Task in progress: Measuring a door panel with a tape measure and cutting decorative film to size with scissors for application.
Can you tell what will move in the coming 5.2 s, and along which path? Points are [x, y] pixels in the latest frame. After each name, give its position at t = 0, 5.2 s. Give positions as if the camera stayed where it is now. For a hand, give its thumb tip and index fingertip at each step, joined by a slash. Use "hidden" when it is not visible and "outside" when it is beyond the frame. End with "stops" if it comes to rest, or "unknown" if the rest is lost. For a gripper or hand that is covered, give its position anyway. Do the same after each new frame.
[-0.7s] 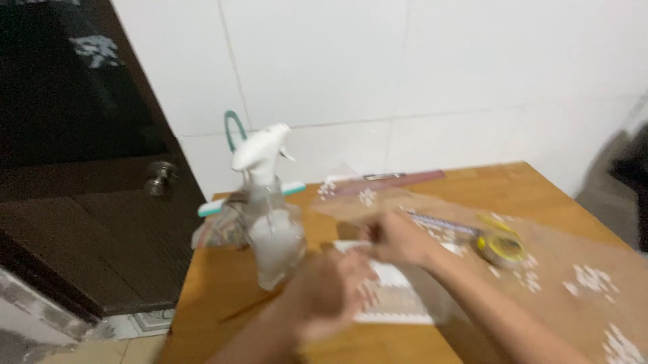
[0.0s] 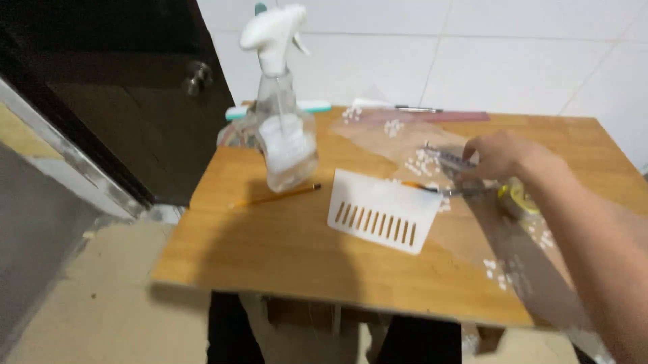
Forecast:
yellow and clear tape measure: [518, 200] outside
right hand: [460, 183]/[467, 163] outside

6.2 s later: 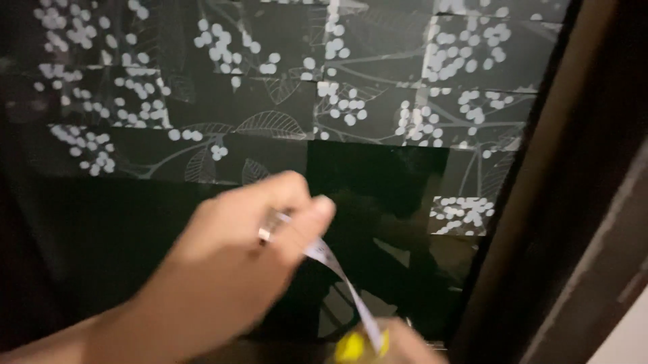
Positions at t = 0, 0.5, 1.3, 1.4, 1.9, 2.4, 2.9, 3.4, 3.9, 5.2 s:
yellow and clear tape measure: [359, 344] [489, 254] [486, 219] [482, 214] [505, 238] [502, 256] [500, 206] [496, 209] [493, 198] [475, 198]
left hand: [327, 204]/[285, 248] [282, 208]/[260, 236] [242, 221]/[314, 204] [249, 213]/[318, 195] [290, 212]/[315, 213] [324, 218]/[321, 187] [322, 179]/[315, 184] [321, 176]/[295, 174] [325, 180]/[279, 176] [309, 178]/[287, 187]
right hand: outside/[444, 341] [473, 265]/[459, 231] [482, 240]/[453, 221] [484, 235]/[449, 217] [500, 260]/[493, 232] [479, 220]/[456, 210] [489, 223]/[481, 188] [476, 216]/[479, 185] [482, 216]/[460, 173] [448, 218]/[447, 175]

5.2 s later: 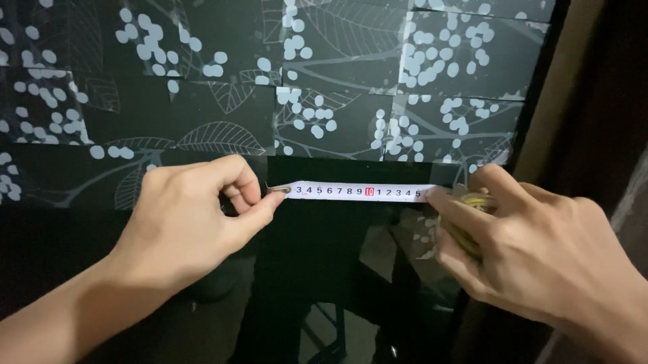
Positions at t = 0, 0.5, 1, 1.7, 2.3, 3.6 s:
yellow and clear tape measure: [468, 220] [465, 219] [478, 215] [318, 360] [298, 354] outside
left hand: [277, 200]/[251, 211] [278, 204]/[256, 193] [271, 218]/[264, 209] [293, 162]/[300, 151] [304, 172]/[310, 167] [277, 207]/[285, 169]
right hand: [438, 242]/[434, 192] [434, 244]/[436, 192] [449, 255]/[442, 199] outside/[312, 297] outside/[297, 301] outside

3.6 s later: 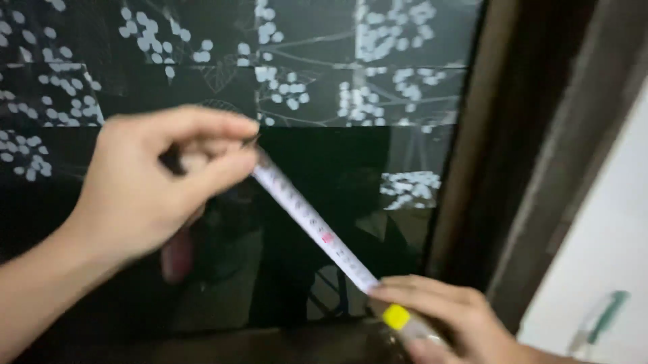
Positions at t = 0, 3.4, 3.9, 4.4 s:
yellow and clear tape measure: [410, 326] outside outside outside
right hand: [405, 344]/[374, 296] outside outside outside

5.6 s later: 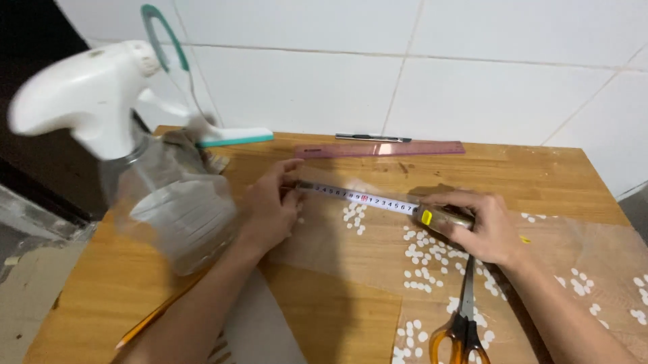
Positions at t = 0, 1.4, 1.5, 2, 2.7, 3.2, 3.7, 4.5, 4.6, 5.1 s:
yellow and clear tape measure: [443, 219] [450, 217] [450, 218] [446, 220] [442, 227] [438, 257] [444, 270] [444, 279] stops
left hand: [294, 193]/[302, 161] [314, 189]/[306, 163] [312, 188]/[304, 164] [310, 191]/[306, 168] [292, 194]/[306, 165] [293, 187]/[304, 161] [296, 179]/[299, 161] [292, 178]/[297, 157] stops
right hand: [435, 227]/[421, 201] [450, 215]/[430, 194] [450, 214]/[430, 196] [438, 220]/[424, 201] [431, 228]/[418, 207] [436, 253]/[407, 242] [436, 274]/[414, 263] [431, 294]/[415, 265] [430, 295]/[421, 269] [430, 292]/[423, 273]

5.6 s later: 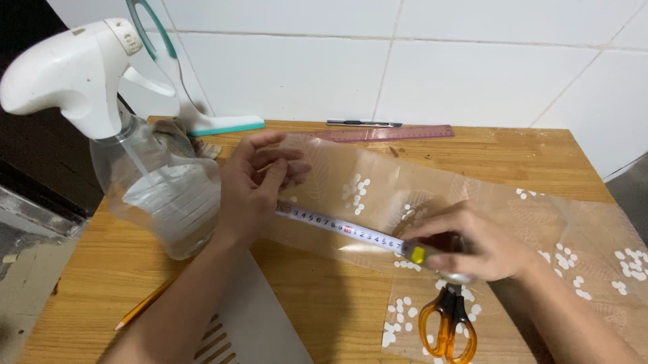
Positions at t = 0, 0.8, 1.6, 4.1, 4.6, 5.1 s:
yellow and clear tape measure: [435, 256] [452, 257] [459, 233] [455, 179] [456, 178] [480, 197]
translucent floral film sheet: [471, 253] [447, 263] [462, 266] [489, 269] stops
right hand: [428, 267]/[401, 248] [453, 247]/[409, 239] [455, 242]/[421, 220] [418, 196]/[425, 172] [420, 195]/[426, 169] [399, 206]/[392, 191]

